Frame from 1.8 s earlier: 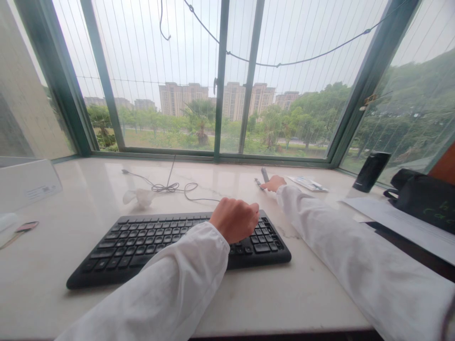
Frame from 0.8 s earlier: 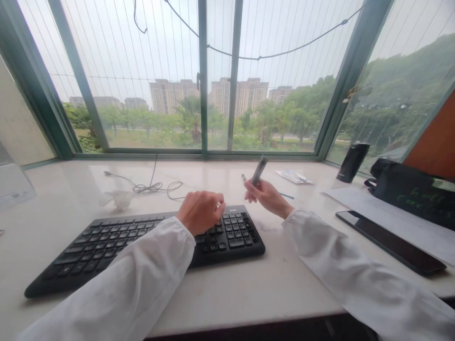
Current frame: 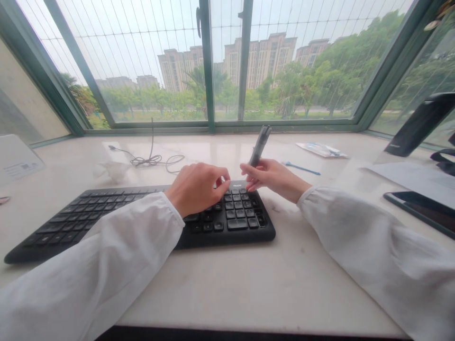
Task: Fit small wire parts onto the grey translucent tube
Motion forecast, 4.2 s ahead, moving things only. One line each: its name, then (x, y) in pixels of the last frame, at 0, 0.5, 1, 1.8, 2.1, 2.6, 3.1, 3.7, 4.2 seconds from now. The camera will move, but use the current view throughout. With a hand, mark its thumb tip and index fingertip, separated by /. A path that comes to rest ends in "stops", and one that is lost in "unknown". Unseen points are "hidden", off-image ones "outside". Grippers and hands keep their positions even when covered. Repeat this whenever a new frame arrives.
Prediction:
grey translucent tube with wire tip: (259, 149) (269, 152) (260, 151) (242, 150) (242, 149) (231, 152) (224, 154) stops
left hand: (228, 183)/(229, 184) (229, 183)/(226, 186) (241, 172)/(238, 172) (255, 162)/(243, 164) (256, 161)/(245, 160) (246, 154)/(238, 160) (238, 153)/(232, 163) (239, 153)/(232, 163) (243, 155)/(233, 165)
right hand: (237, 166)/(243, 175) (240, 172)/(252, 169) (235, 181)/(247, 176) (248, 185)/(245, 191) (252, 182)/(242, 187) (249, 178)/(242, 185) (242, 178)/(235, 183) stops

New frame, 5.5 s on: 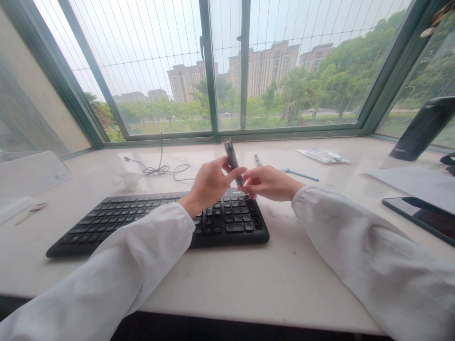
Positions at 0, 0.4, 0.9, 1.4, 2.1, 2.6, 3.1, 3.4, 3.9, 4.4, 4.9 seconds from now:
grey translucent tube with wire tip: (233, 163) (237, 162) (243, 162) (247, 165) (252, 174) (246, 164) (249, 175) (257, 165) (260, 165) (263, 165) (258, 163)
left hand: (247, 170)/(237, 173) (249, 170)/(240, 169) (249, 174)/(239, 171) (257, 184)/(242, 176) (258, 196)/(243, 182) (251, 181)/(242, 173) (253, 196)/(243, 181) (249, 184)/(247, 167) (234, 185)/(238, 185) (243, 179)/(240, 183) (254, 184)/(249, 179)
right hand: (248, 191)/(243, 194) (248, 191)/(246, 194) (244, 192)/(243, 194) (246, 193)/(252, 195) (243, 194)/(240, 193) (243, 190)/(232, 177) (243, 193)/(242, 196) (244, 187)/(247, 192) (243, 191)/(245, 187) (245, 193)/(245, 190) (248, 192)/(248, 191)

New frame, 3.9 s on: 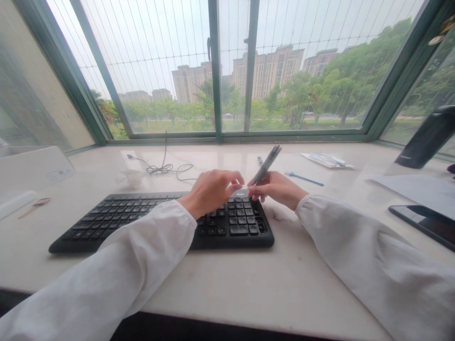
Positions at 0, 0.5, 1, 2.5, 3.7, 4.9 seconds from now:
grey translucent tube with wire tip: (265, 167) (268, 167) (264, 165) (233, 162) (234, 165) (241, 161)
left hand: (238, 185)/(242, 186) (248, 180)/(245, 184) (259, 185)/(254, 181) (247, 173)/(237, 178) (250, 180)/(241, 179) (247, 176)/(242, 178)
right hand: (247, 192)/(249, 188) (249, 195)/(249, 192) (252, 194)/(253, 192) (239, 186)/(242, 184) (246, 190)/(243, 187) (242, 191)/(248, 185)

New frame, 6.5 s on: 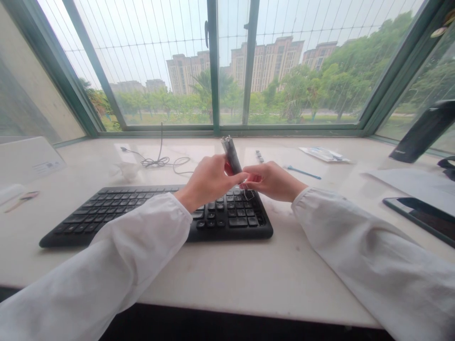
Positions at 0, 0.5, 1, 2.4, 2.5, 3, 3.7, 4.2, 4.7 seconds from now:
grey translucent tube with wire tip: (233, 159) (229, 158) (227, 159) (223, 159) (222, 160) (234, 157) (231, 158) (240, 156) (247, 156)
left hand: (246, 175)/(236, 178) (244, 172)/(236, 175) (243, 170)/(235, 174) (241, 169)/(229, 181) (240, 168)/(229, 181) (247, 171)/(232, 176) (248, 170)/(234, 176) (252, 175)/(242, 171) (254, 177)/(245, 168)
right hand: (241, 187)/(249, 188) (243, 182)/(238, 185) (242, 178)/(242, 187) (238, 181)/(234, 182) (236, 181)/(234, 182) (254, 186)/(244, 186) (242, 188)/(242, 185) (245, 191)/(244, 184) (247, 191)/(236, 165)

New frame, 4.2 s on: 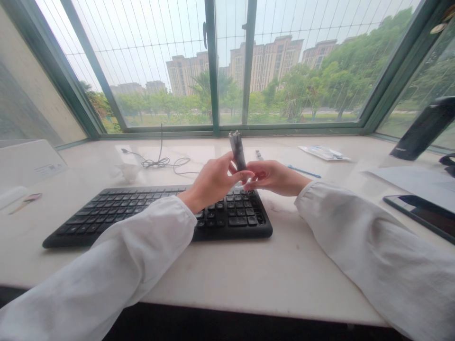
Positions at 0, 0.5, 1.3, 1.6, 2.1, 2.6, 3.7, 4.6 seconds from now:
grey translucent tube with wire tip: (239, 155) (246, 156) (250, 157) (248, 158) (248, 154) (257, 150) (263, 154) (239, 147)
left hand: (251, 175)/(242, 170) (253, 176)/(245, 167) (250, 191)/(239, 179) (245, 232)/(247, 193) (244, 239)/(243, 192) (250, 211)/(243, 188) (254, 215)/(242, 187) (247, 164)/(241, 168)
right hand: (244, 190)/(244, 183) (246, 190)/(236, 164) (241, 183)/(242, 179) (241, 183)/(245, 181) (242, 174)/(248, 176) (243, 168)/(247, 172) (239, 178)/(247, 177) (238, 186)/(236, 178)

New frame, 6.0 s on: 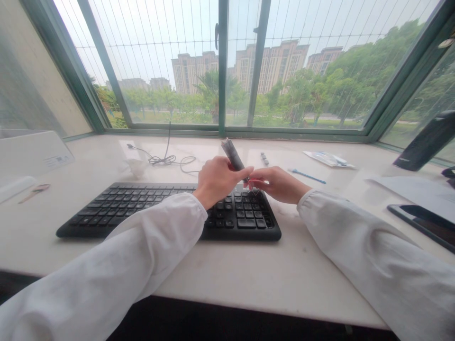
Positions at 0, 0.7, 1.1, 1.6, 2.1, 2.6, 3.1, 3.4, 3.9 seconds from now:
grey translucent tube with wire tip: (235, 160) (235, 162) (239, 159) (250, 158) (253, 159) (253, 160) (256, 161) (260, 162) (260, 162)
left hand: (255, 168)/(238, 180) (253, 170)/(238, 182) (255, 169)/(243, 184) (260, 178)/(250, 181) (257, 198)/(250, 182) (256, 198)/(251, 181) (252, 189)/(250, 183) (254, 195)/(252, 177) (250, 196)/(250, 177)
right hand: (251, 183)/(246, 189) (253, 186)/(250, 192) (253, 188)/(248, 189) (259, 188)/(257, 194) (257, 192)/(252, 192) (257, 194)/(254, 190) (257, 192)/(255, 191) (259, 192)/(254, 191) (259, 192)/(250, 188)

